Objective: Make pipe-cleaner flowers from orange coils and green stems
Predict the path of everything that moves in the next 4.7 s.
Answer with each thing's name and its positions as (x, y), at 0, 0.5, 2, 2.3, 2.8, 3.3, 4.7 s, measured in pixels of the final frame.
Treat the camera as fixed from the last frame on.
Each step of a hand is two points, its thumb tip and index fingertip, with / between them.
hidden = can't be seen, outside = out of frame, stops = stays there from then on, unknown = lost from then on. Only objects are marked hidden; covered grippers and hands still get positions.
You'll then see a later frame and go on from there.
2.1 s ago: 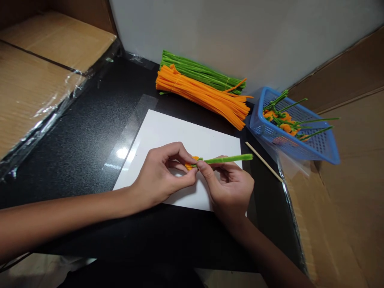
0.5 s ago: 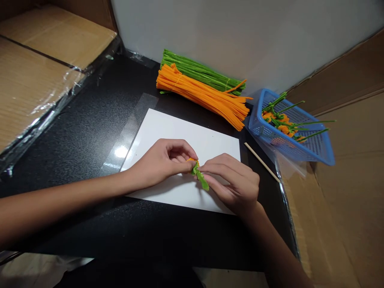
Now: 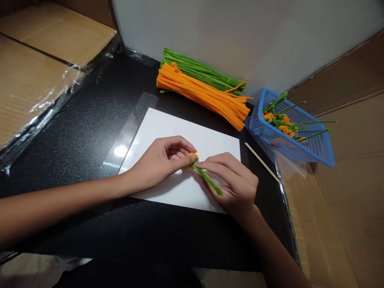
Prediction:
orange pipe-cleaner flower with green stem: (203, 173) (207, 164) (201, 174) (191, 183) (191, 165) (194, 161) (182, 174)
left hand: (198, 158)/(196, 155) (202, 166)/(202, 154) (200, 162)/(196, 158) (195, 166)/(192, 157) (188, 152)/(192, 146) (196, 166)/(201, 158) (204, 141)/(176, 173)
right hand: (199, 169)/(194, 168) (205, 163)/(199, 166) (199, 167)/(195, 170) (197, 179)/(190, 180) (203, 162)/(195, 159) (201, 164)/(196, 163) (190, 176)/(183, 184)

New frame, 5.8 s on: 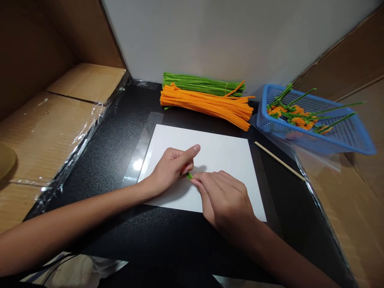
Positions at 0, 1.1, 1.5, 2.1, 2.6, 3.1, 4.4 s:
orange pipe-cleaner flower with green stem: (190, 177) (199, 166) (203, 176) (208, 178) (206, 175) (206, 174) (210, 180)
left hand: (205, 147)/(179, 174) (202, 158)/(195, 153) (204, 157)/(205, 156) (206, 160)/(206, 158) (207, 164)/(206, 156) (204, 160)/(208, 152) (200, 171)/(205, 171)
right hand: (198, 179)/(193, 185) (203, 173)/(204, 180) (216, 157)/(207, 168) (208, 166)/(206, 169) (206, 164)/(207, 167) (207, 163)/(207, 166) (204, 165)/(203, 167)

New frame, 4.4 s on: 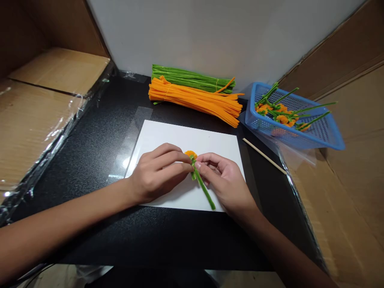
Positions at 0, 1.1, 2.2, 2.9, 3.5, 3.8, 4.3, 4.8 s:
orange pipe-cleaner flower with green stem: (199, 177) (195, 173) (198, 183) (196, 186) (194, 201) (195, 213) (196, 186) (186, 178)
left hand: (189, 168)/(194, 168) (185, 165)/(192, 162) (192, 177)/(196, 159) (190, 183)/(198, 161) (180, 200)/(200, 178) (180, 203)/(199, 179) (180, 192)/(193, 169) (182, 181)/(188, 160)
right hand: (193, 163)/(193, 164) (195, 159)/(195, 166) (192, 176)/(187, 174) (192, 181)/(187, 179) (187, 197)/(186, 198) (182, 205)/(186, 205) (182, 186)/(190, 191) (190, 178)/(185, 181)

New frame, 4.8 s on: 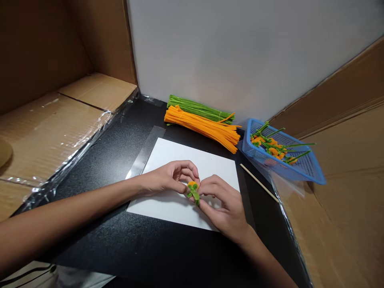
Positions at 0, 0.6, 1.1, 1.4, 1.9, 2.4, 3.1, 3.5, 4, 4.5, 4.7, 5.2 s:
orange pipe-cleaner flower with green stem: (194, 193) (199, 187) (192, 197) (197, 197) (199, 199) (203, 201) (204, 204) (201, 211) (206, 201) (205, 190) (205, 187) (206, 185)
left hand: (191, 195)/(196, 178) (195, 187)/(193, 174) (193, 186)/(194, 179) (198, 185)/(199, 178) (199, 190)/(197, 178) (200, 193)/(197, 185) (199, 197)/(198, 185) (199, 201)/(197, 195) (202, 192)/(200, 185) (202, 183)/(200, 177) (200, 180)/(198, 175) (199, 179)/(197, 172)
right hand: (197, 194)/(194, 196) (198, 198)/(192, 195) (195, 186)/(197, 186) (199, 186)/(198, 185) (198, 190)/(197, 191) (204, 188)/(199, 192) (203, 192)/(199, 191) (207, 204)/(199, 201) (205, 185)/(206, 182) (203, 186)/(198, 180) (204, 185)/(196, 175) (197, 183)/(196, 179)

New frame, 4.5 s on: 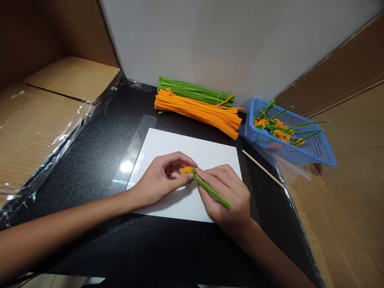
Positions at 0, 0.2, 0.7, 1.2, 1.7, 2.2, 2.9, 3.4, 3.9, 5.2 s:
orange pipe-cleaner flower with green stem: (203, 184) (203, 180) (203, 178) (201, 175) (206, 169) (207, 165) (202, 168) (205, 164) (195, 177) (205, 174)
left hand: (198, 176)/(196, 169) (196, 172)/(194, 167) (195, 172)/(193, 164) (192, 169)/(187, 165) (194, 170)/(191, 167) (188, 173)/(199, 172) (190, 169)/(194, 170) (192, 169)/(194, 168) (191, 171)/(190, 183) (200, 176)/(187, 172)
right hand: (201, 179)/(194, 174) (201, 178)/(191, 167) (193, 177)/(191, 172) (190, 175)/(190, 167) (197, 168)/(195, 167) (201, 168)/(198, 167) (206, 171)/(200, 169) (206, 167)/(202, 170) (203, 180)/(198, 171) (202, 175)/(195, 171)

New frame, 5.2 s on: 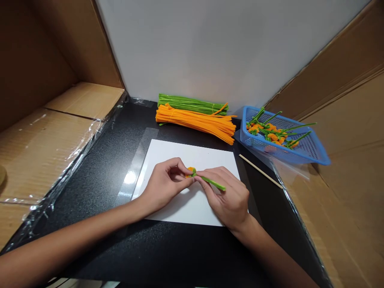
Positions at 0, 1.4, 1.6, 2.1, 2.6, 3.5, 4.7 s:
orange pipe-cleaner flower with green stem: (203, 178) (193, 184) (193, 187) (206, 175) (202, 181) (207, 173) (205, 175)
left hand: (199, 180)/(188, 177) (189, 171)/(193, 168) (190, 171)/(193, 167) (199, 178)/(196, 167) (191, 179)/(196, 172) (196, 170)/(198, 165) (196, 176)/(198, 165)
right hand: (200, 179)/(193, 176) (194, 189)/(188, 183) (194, 186)/(187, 182) (203, 173)/(202, 176) (201, 180)/(197, 184) (206, 171)/(202, 174) (204, 175)/(199, 175)

